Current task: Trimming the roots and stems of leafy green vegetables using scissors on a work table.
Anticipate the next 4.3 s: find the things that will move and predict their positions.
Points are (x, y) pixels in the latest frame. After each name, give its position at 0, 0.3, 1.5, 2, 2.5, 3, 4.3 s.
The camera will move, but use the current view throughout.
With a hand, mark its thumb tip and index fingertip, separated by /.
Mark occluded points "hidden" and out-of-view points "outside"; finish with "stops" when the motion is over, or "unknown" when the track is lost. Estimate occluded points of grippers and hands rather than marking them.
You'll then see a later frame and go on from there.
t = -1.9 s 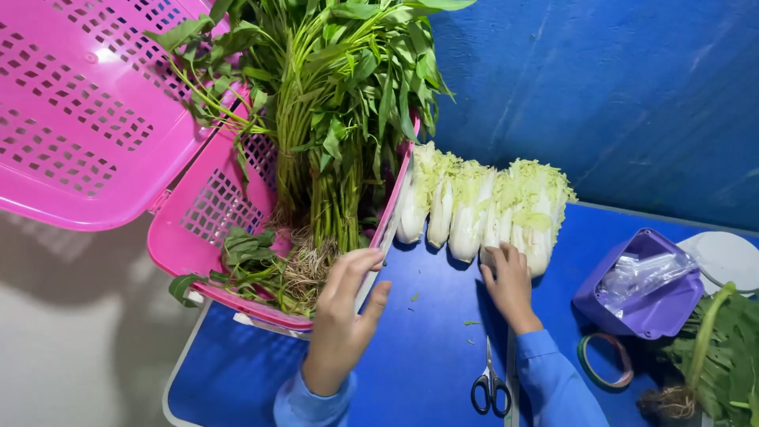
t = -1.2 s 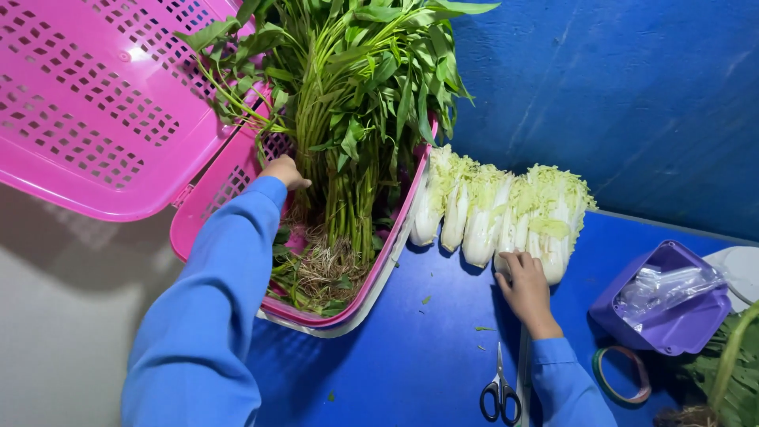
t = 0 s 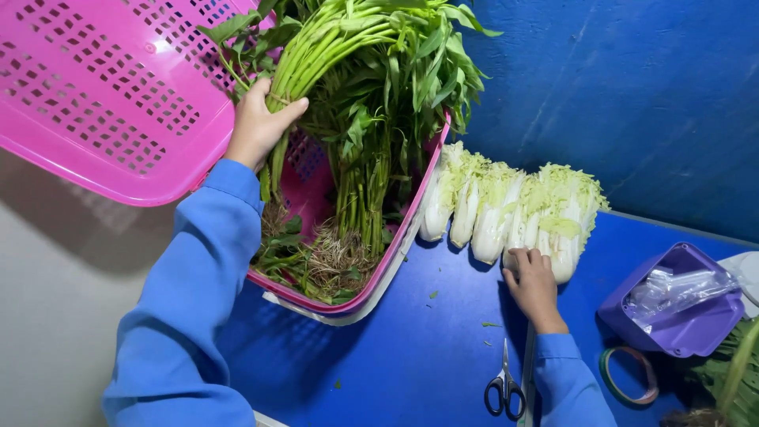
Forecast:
bunch of water spinach with roots: (302, 65) (260, 39) (464, 274) (445, 272) (441, 282) (438, 276) (444, 279)
black-handled scissors: (504, 380) (504, 380) (504, 380) (502, 372) (504, 385) (490, 380) (471, 391)
thin straw tie: (280, 100) hidden hidden (433, 303) (433, 306) hidden hidden
left hand: (311, 99)/(289, 93) (293, 23)/(274, 18) (457, 304)/(460, 300) (435, 312)/(422, 294) (430, 312)/(421, 292) (434, 312)/(429, 307) (445, 298)/(450, 305)
right hand: (506, 271)/(512, 254) (507, 271)/(512, 252) (496, 363)/(489, 341) (492, 392)/(499, 380) (504, 406)/(522, 383) (490, 394)/(488, 380) (466, 405)/(467, 377)

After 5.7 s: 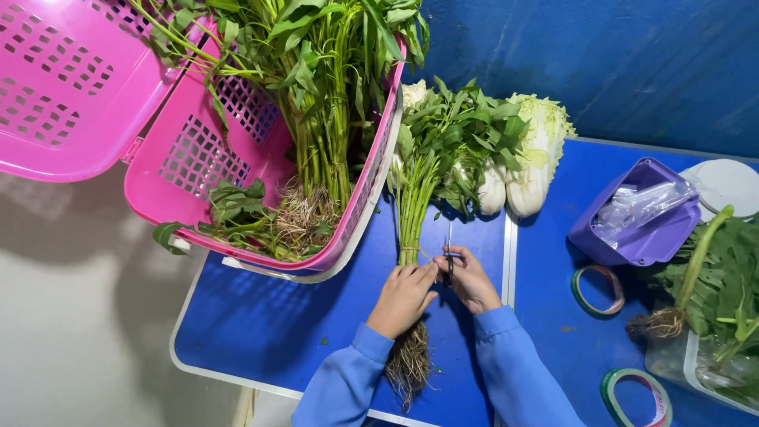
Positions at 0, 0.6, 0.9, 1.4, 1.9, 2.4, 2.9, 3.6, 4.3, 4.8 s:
black-handled scissors: (449, 257) (434, 246) (433, 234) (405, 244) (436, 242) (445, 238) (476, 255) (477, 263) stops
left hand: (436, 292)/(437, 266) (422, 262)/(405, 234) (408, 265)/(402, 234) stops
right hand: (438, 262)/(445, 251) (420, 264)/(428, 241) (439, 247)/(434, 230) (413, 254)/(401, 235) (441, 257)/(438, 241) (441, 245)/(446, 222) (486, 272)/(480, 255) (419, 264)/(414, 259) (418, 259)/(420, 244) (431, 239)/(430, 241)

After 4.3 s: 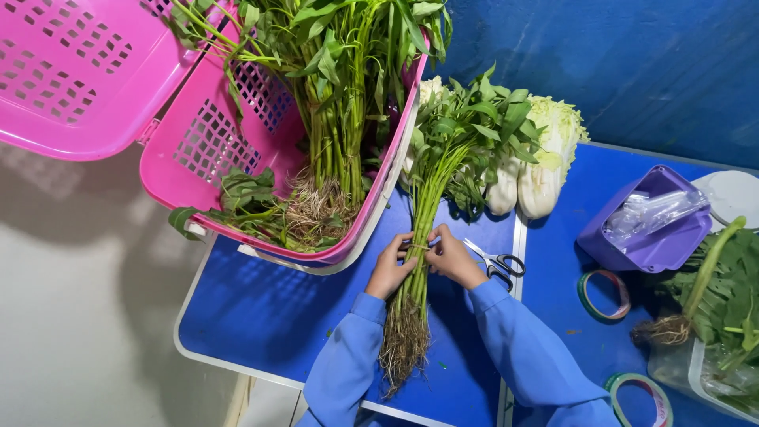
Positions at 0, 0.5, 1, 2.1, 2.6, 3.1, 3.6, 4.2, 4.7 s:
thin straw tie: (421, 247) (424, 244) (420, 254) (422, 250) (425, 247) (441, 259) (447, 263) hidden hidden
left hand: (417, 259)/(414, 231) (417, 259)/(415, 233) (416, 259)/(416, 233) (416, 259)/(414, 233) (413, 262)/(420, 232) (404, 243)/(405, 244) (403, 285)/(362, 264) (432, 322)/(421, 308) (429, 299)/(427, 292)
right hand: (428, 256)/(430, 242) (442, 237)/(441, 239) (435, 262)/(436, 264) (431, 246)/(436, 254) (442, 242)/(439, 240) (446, 254)/(444, 247) (470, 259)/(470, 247) (422, 256)/(431, 255) (419, 249)/(428, 254)

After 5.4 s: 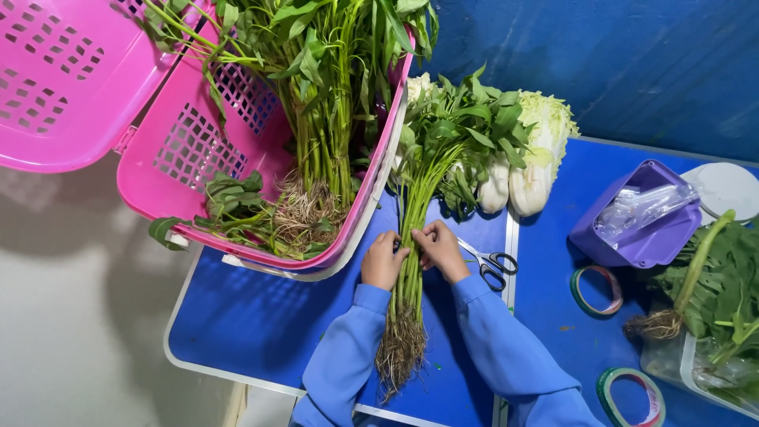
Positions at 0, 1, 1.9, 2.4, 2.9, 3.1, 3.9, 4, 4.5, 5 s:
single leafy water spinach stalk: hidden (466, 190) (715, 158) (586, 210) (544, 275) (549, 280) (532, 299) (531, 299) (514, 299) (495, 313)
left hand: (408, 250)/(399, 243) (408, 255)/(417, 232) (406, 253)/(415, 229) (414, 258)/(419, 231) (485, 342)/(489, 353) (484, 345)/(479, 336) (505, 368)/(501, 374) (502, 369)/(498, 375) (486, 342)/(489, 324) (499, 323)/(502, 315)
right hand: (413, 232)/(423, 236) (464, 219)/(456, 204) outside (533, 273)/(536, 247) (517, 317)/(512, 295) (527, 318)/(518, 298) (527, 321)/(524, 303) (524, 322)/(522, 301) (508, 326)/(510, 325) (517, 320)/(508, 318)

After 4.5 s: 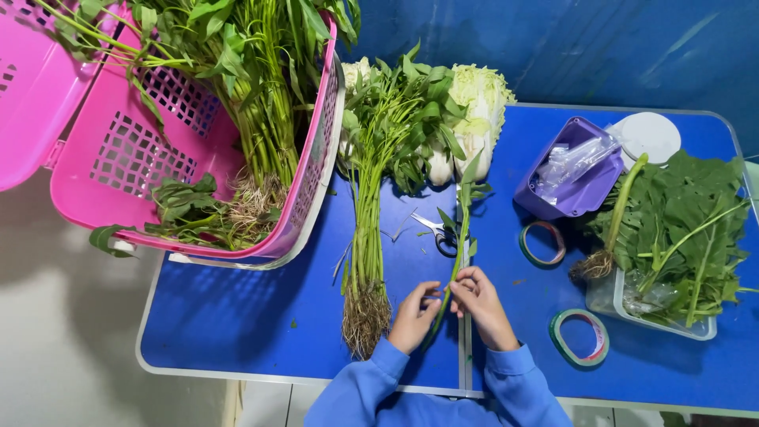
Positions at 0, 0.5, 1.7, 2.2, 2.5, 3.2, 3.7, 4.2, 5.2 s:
single leafy water spinach stalk: (458, 259) (443, 274) (444, 284) (439, 284) (438, 284) (445, 286) (443, 284) (437, 281) (445, 287)
left hand: (438, 302)/(440, 286) (447, 283)/(451, 276) (443, 282)/(447, 282) (438, 282)/(443, 281) (439, 283)/(441, 281) (446, 290)/(446, 288) (444, 289)/(445, 287) (406, 267)/(377, 248) (440, 231)/(443, 231)
right hand: (451, 283)/(455, 282) (460, 276)/(453, 277) (464, 258)/(464, 254) (469, 277)/(469, 291) (471, 255)/(473, 238) (468, 230)/(474, 221) (477, 222)/(471, 222) (477, 228)/(479, 232) (490, 231)/(479, 238)

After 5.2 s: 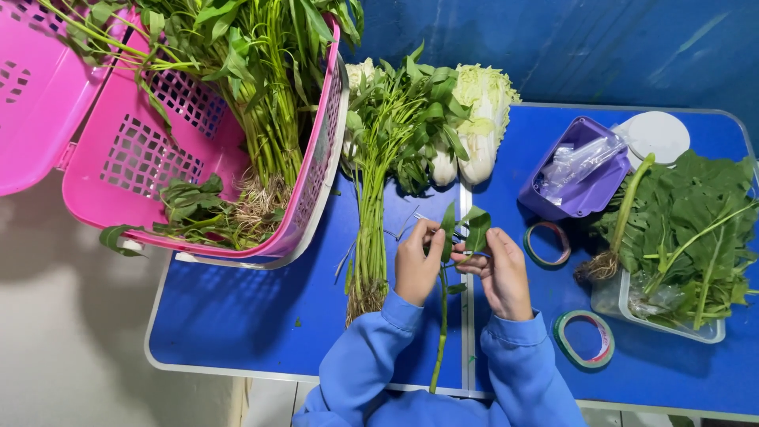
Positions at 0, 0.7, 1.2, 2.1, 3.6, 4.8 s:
single leafy water spinach stalk: (445, 288) (441, 288) (438, 288) (450, 284) (450, 288) (453, 273)
left hand: (439, 233)/(442, 233) (439, 234)/(440, 234) (421, 226)/(422, 233) (423, 235)/(424, 233) (436, 238)/(431, 223) (451, 287)/(450, 272)
right hand: (489, 233)/(479, 240) (487, 227)/(470, 220) (458, 244)/(456, 234) (451, 249)/(452, 239) (460, 242)/(457, 247) (489, 231)/(522, 203)

